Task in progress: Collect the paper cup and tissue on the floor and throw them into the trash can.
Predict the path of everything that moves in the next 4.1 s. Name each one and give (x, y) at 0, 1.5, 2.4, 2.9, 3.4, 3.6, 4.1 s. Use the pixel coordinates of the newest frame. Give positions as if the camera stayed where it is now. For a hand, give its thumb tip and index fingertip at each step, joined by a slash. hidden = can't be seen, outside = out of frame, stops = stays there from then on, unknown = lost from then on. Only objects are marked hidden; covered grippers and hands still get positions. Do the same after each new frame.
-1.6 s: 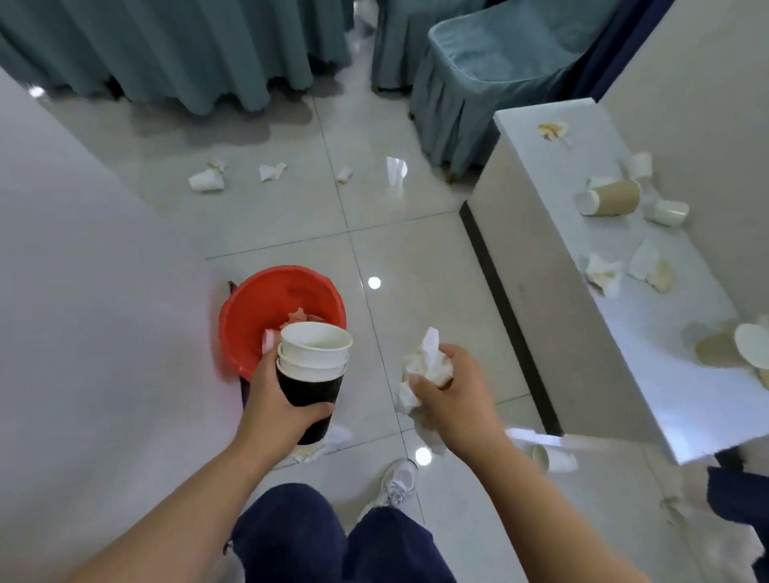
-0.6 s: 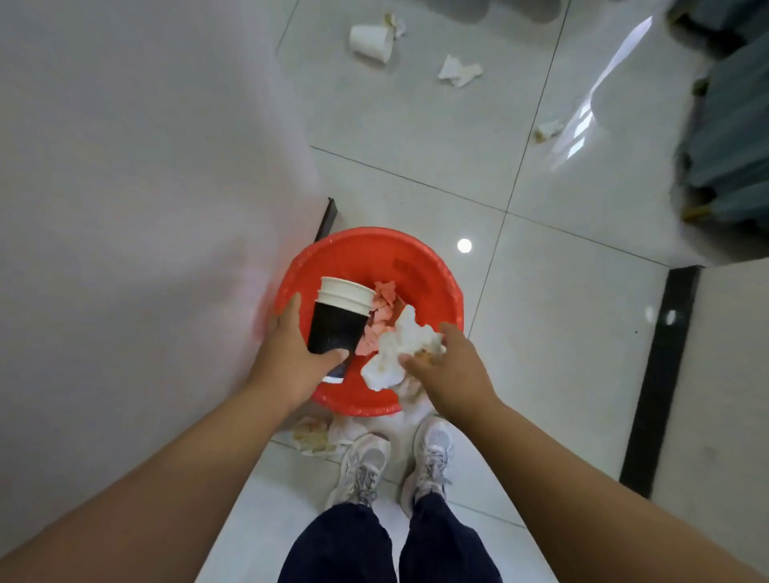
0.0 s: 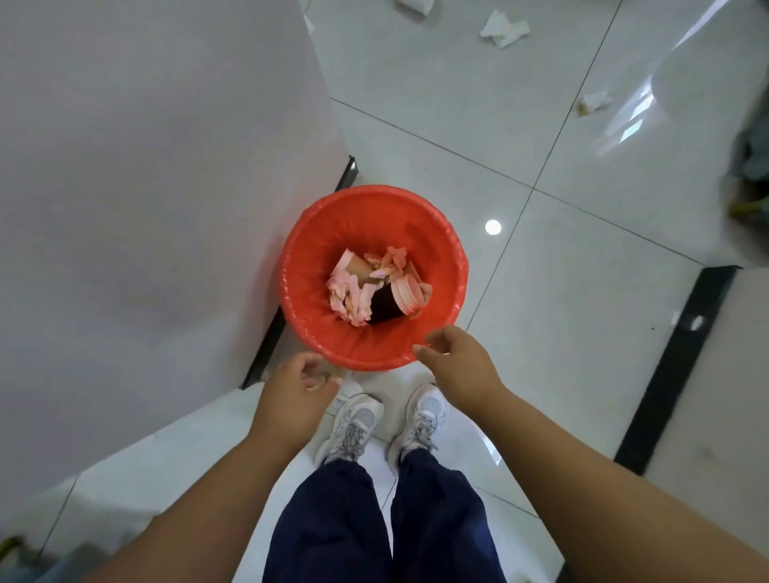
large yellow-stained tissue: (324, 392) (324, 392) (328, 386) (375, 391) (498, 519) (518, 555) (508, 576)
left hand: (339, 377)/(324, 355) (343, 524)/(339, 500) (356, 400)/(350, 373) (378, 413)/(389, 403) (477, 513)/(495, 532) (499, 543)/(518, 562) outside
right hand: (415, 342)/(422, 340) (435, 539)/(436, 537) (429, 454)/(431, 452) (444, 485)/(444, 485) (500, 577)/(503, 576) outside outside

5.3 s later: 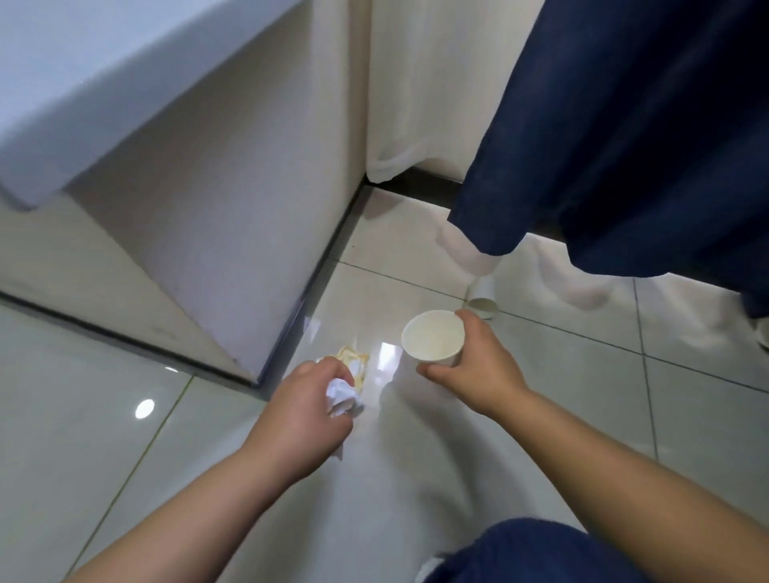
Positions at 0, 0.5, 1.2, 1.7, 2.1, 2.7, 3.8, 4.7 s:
large yellow-stained tissue: (345, 382) (503, 291) hidden hidden hidden (640, 319) hidden hidden
white paper cup: (434, 340) (559, 326) (574, 331) (587, 369) (581, 367) (629, 367) outside outside
small white paper cup: (482, 297) (482, 297) (482, 297) (484, 295) (509, 326) (594, 389) outside outside
left hand: (344, 411)/(353, 393) (477, 296)/(504, 294) (509, 304)/(500, 293) (479, 300)/(503, 285) (509, 295)/(523, 293) (624, 326)/(637, 322) outside outside
right hand: (419, 366)/(451, 312) (530, 345)/(562, 314) (546, 348)/(585, 327) (557, 393)/(600, 369) (554, 393)/(598, 365) (583, 391)/(627, 360) outside outside

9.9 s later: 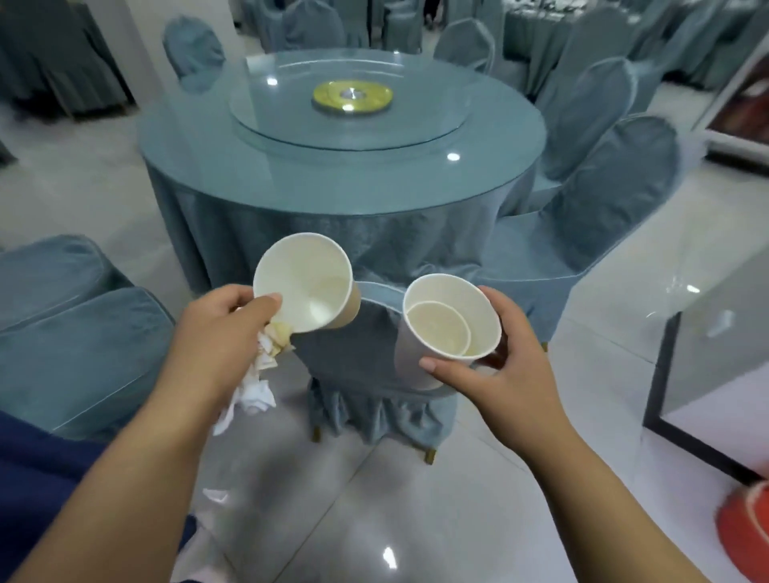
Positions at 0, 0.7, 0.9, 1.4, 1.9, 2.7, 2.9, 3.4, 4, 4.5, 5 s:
large yellow-stained tissue: (258, 370) (544, 353) (575, 349) (680, 384) outside outside outside outside outside stops
white paper cup: (446, 328) (721, 404) outside outside outside outside outside outside stops
small white paper cup: (437, 329) outside outside outside outside outside outside hidden hidden hidden hidden
brown paper cup: (306, 284) (654, 309) (676, 318) outside outside outside outside outside outside hidden hidden
left hand: (282, 291)/(284, 302) (695, 301)/(693, 312) (718, 303)/(713, 311) outside outside outside outside outside outside outside outside
right hand: (419, 367)/(461, 290) outside outside outside outside outside outside outside outside outside outside

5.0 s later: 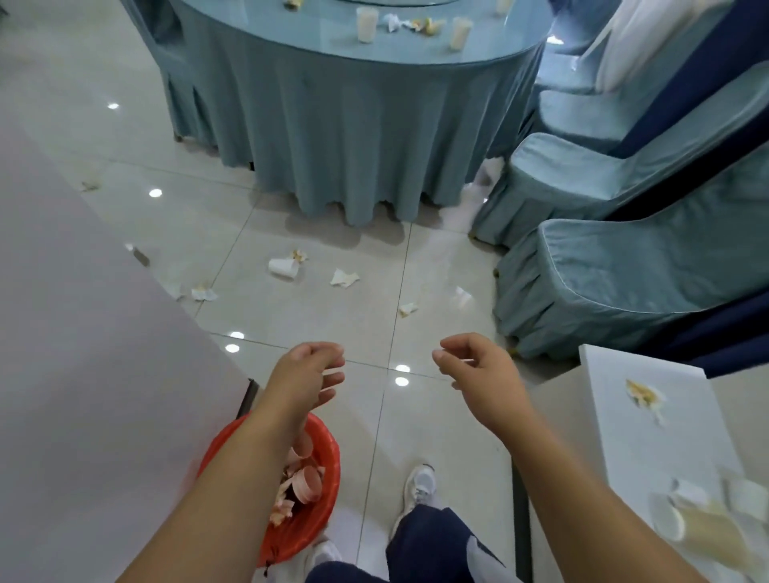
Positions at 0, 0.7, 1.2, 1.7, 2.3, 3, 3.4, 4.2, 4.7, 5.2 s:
small tissue scrap: (407, 309) (407, 309) (407, 309) (407, 309) (407, 309) (405, 307) (418, 290) (391, 279) (378, 275) (368, 264)
left hand: (336, 345)/(339, 348) (465, 250)/(467, 252) (429, 205)/(430, 208) (415, 206)/(417, 208) (383, 254)/(384, 254) (391, 274)/(389, 275) (392, 267)/(390, 269) (367, 274)/(365, 274) (354, 284)/(353, 266) (341, 274)/(352, 271)
right hand: (434, 349)/(437, 344) (537, 263)/(541, 262) (490, 218)/(492, 222) (449, 216)/(450, 221) (408, 271)/(411, 275) (410, 309)/(407, 301) (417, 292)/(419, 288) (396, 279)/(393, 273) (380, 275)/(375, 276) (365, 263)/(365, 265)

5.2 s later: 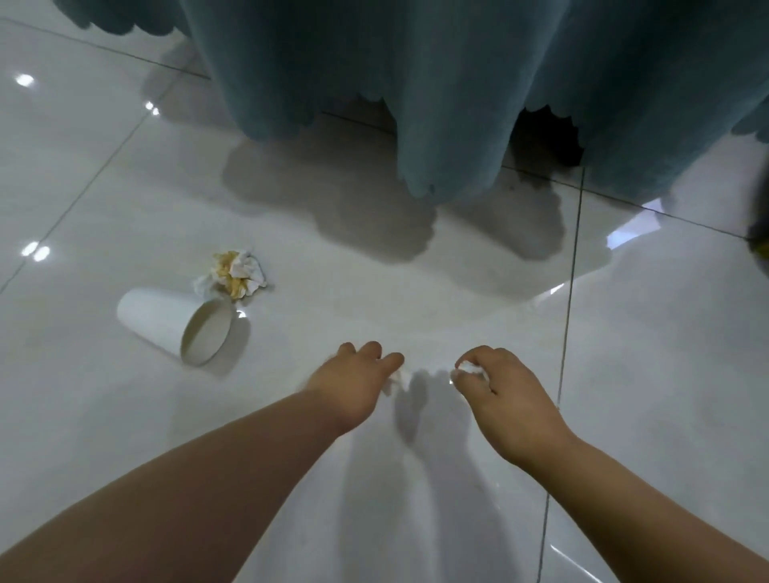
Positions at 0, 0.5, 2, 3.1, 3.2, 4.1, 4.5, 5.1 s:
small tissue scrap: (469, 371) (336, 309) hidden hidden hidden hidden hidden hidden
flat white tissue: (387, 380) (226, 310) (57, 395) hidden hidden hidden hidden hidden
stained tissue ball: (236, 274) (236, 274) (227, 277) (57, 223) (70, 231) (52, 285) (83, 266) outside
left hand: (358, 376)/(397, 353) (206, 300)/(232, 290) (83, 362)/(80, 367) outside outside outside outside outside
right hand: (458, 363)/(455, 367) (336, 287)/(337, 305) (225, 299)/(214, 289) (7, 238)/(40, 231) outside/(52, 236) outside/(3, 294) (38, 292)/(34, 271) outside

